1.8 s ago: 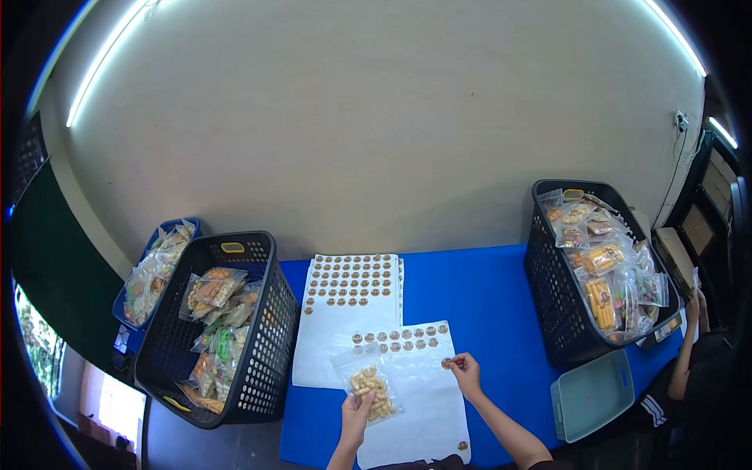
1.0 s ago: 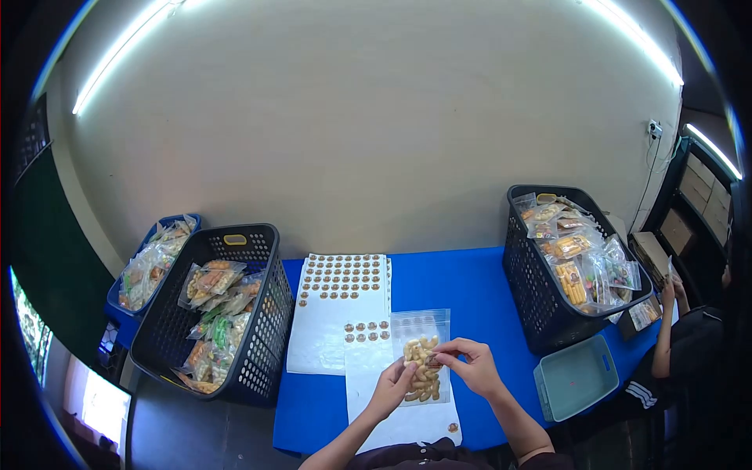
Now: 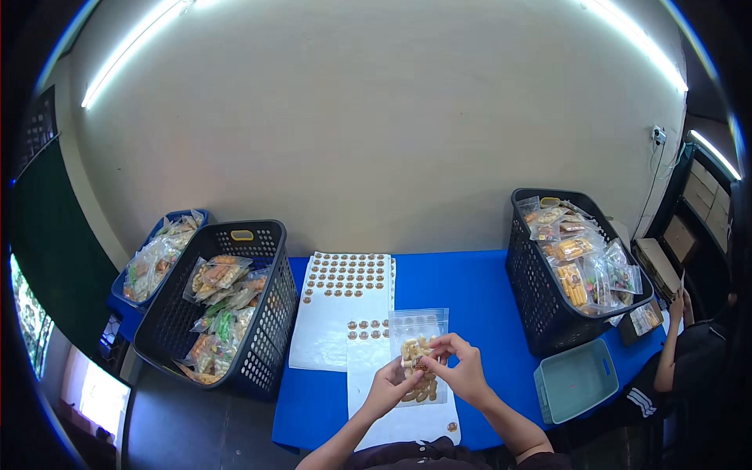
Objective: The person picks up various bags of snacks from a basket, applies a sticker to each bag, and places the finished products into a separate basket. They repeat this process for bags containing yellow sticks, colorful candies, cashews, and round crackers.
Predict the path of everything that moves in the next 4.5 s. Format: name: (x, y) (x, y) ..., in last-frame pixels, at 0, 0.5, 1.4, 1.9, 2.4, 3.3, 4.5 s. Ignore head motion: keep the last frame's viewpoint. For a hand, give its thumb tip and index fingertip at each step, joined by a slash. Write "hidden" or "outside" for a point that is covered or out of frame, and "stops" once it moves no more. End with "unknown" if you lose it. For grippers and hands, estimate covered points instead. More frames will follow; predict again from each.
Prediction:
clear bag of cashews: (418, 358) (423, 358) (418, 349) (419, 346) (417, 348) (422, 348) (416, 342)
left hand: (420, 372)/(419, 357) (424, 372)/(424, 359) (409, 353)/(415, 350) (415, 351)/(416, 344) (420, 361)/(414, 342) (409, 354)/(411, 345) (401, 343)/(397, 328)
right hand: (425, 361)/(433, 347) (435, 359)/(452, 331) (423, 368)/(426, 345) (424, 356)/(426, 340) (424, 347)/(422, 345) (429, 343)/(427, 345) (419, 358)/(419, 337)

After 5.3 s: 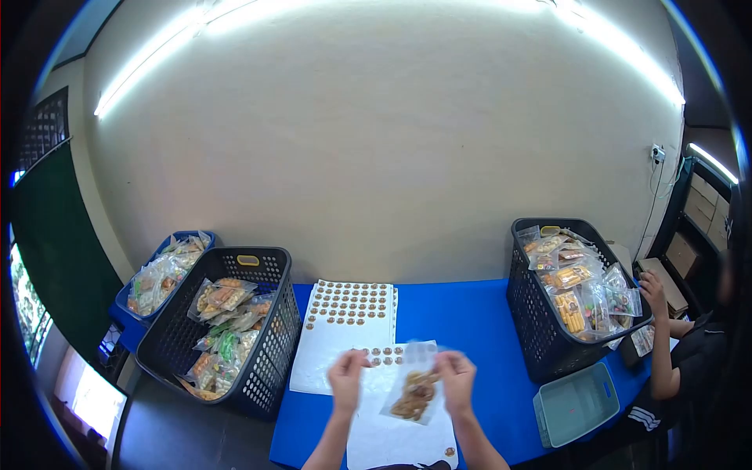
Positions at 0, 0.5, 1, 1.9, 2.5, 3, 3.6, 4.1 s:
clear bag of cashews: (415, 387) (408, 403) (376, 394) (413, 388) (423, 378) (396, 364) (482, 339) (574, 275)
round brown sticker: (415, 395) (408, 408) (373, 398) (403, 390) (423, 383) hidden hidden hidden
left hand: (355, 355)/(359, 355) (400, 373)/(402, 372) (361, 363)/(365, 367) (412, 373)/(416, 371) (404, 363)/(405, 360) (373, 341)/(377, 344) (386, 355)/(403, 355) (359, 389)/(370, 388)
right hand: (445, 356)/(443, 357) (423, 376)/(422, 376) (429, 382)/(427, 380) (422, 375)/(425, 365) (442, 361)/(439, 359) (462, 365)/(459, 360) (487, 371)/(481, 368) (584, 271)/(572, 278)

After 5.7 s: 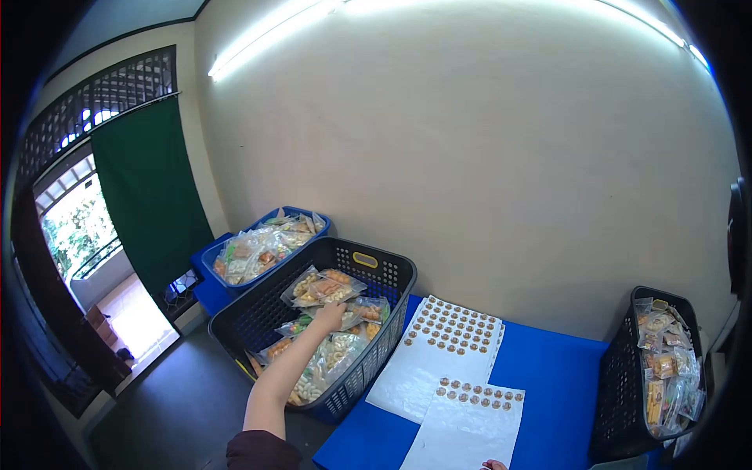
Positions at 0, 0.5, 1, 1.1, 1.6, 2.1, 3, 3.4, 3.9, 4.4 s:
clear bag of round orange crackers: (336, 283) (343, 275) (352, 266) (354, 263) (430, 406) (465, 434) (381, 425) (401, 424) (427, 428) (476, 425)
round brown sticker: (506, 405) (506, 405) (506, 405) (506, 405) (506, 405) (506, 405) (506, 405) (507, 408) (506, 424) (519, 444)

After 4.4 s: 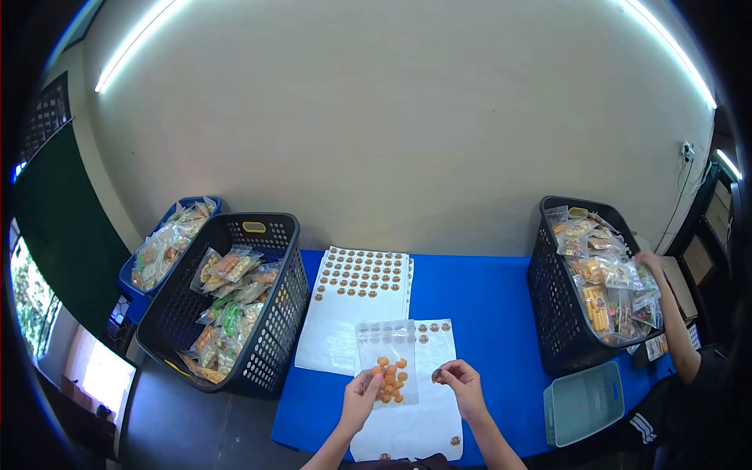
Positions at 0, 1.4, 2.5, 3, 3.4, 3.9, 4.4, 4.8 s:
clear bag of round orange crackers: (387, 364) (430, 375) (427, 371) (423, 368) (425, 370) (440, 375) stops
round brown sticker: (438, 376) (428, 380) (427, 375) (423, 373) (426, 375) (438, 380) stops
left hand: (379, 376)/(384, 371) (428, 391)/(425, 374) (417, 376)/(422, 373) (415, 372)/(419, 370) (421, 380)/(424, 375) (439, 394)/(436, 381) stops

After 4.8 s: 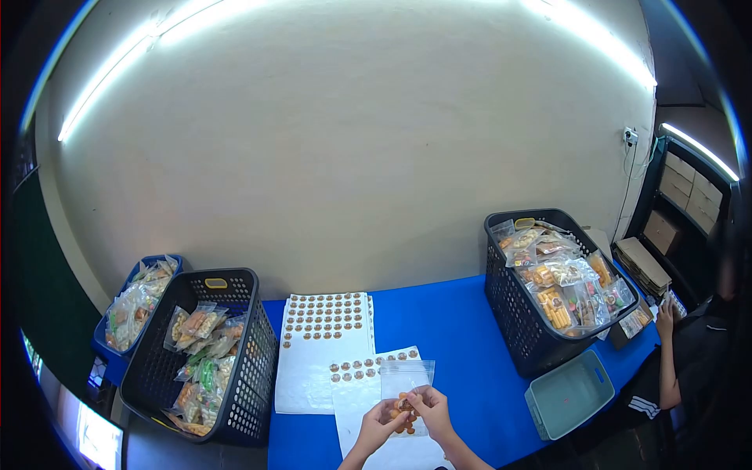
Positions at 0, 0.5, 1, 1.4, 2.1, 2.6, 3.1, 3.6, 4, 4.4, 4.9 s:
clear bag of round orange crackers: (407, 397) (399, 397) (402, 396) (395, 400) (398, 404) (391, 402) (395, 403) (405, 408) (396, 400) (392, 420) (366, 410)
round brown sticker: (405, 403) hidden hidden hidden (398, 410) (393, 408) (394, 407) (396, 406) (398, 405) (392, 427) hidden
left hand: (406, 414)/(402, 404) (393, 404)/(395, 402) (404, 414)/(402, 409) (390, 411)/(396, 410) (398, 418)/(398, 412) (388, 410)/(392, 409) (392, 410)/(394, 409) (403, 412)/(402, 408) (395, 408)/(394, 399) (380, 399)/(383, 397) (351, 381)/(354, 389)
right hand: (411, 395)/(410, 395) (402, 400)/(403, 396) (405, 401)/(405, 399) (397, 405)/(397, 402) (407, 408)/(404, 410) (396, 414)/(397, 408) (403, 412)/(403, 405) (411, 411)/(409, 406) (406, 413)/(405, 406) (401, 418)/(400, 403) (374, 413)/(377, 414)

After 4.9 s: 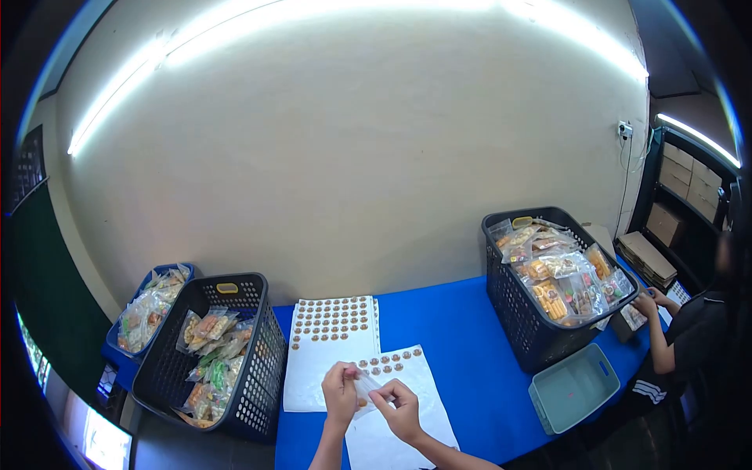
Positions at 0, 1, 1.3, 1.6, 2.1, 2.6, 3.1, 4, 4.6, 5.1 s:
clear bag of round orange crackers: (365, 394) (398, 386) (392, 397) (386, 418) (409, 405) (406, 405) (380, 408) (399, 382) (371, 402) (380, 395)
left hand: (350, 366)/(354, 374) (406, 397)/(397, 378) (394, 394)/(393, 391) (390, 404)/(389, 401) (397, 397)/(391, 396) (385, 395)/(387, 393) (367, 380)/(373, 386) (403, 404)/(392, 381) (369, 388)/(365, 388) (364, 372)/(373, 380)
right hand: (373, 396)/(376, 398) (398, 405)/(399, 395) (400, 397)/(406, 375) (397, 404)/(396, 398) (418, 387)/(419, 383) (423, 389)/(425, 386) (394, 416)/(404, 415) (383, 407)/(389, 393) (384, 407)/(391, 406) (383, 404)/(394, 406)

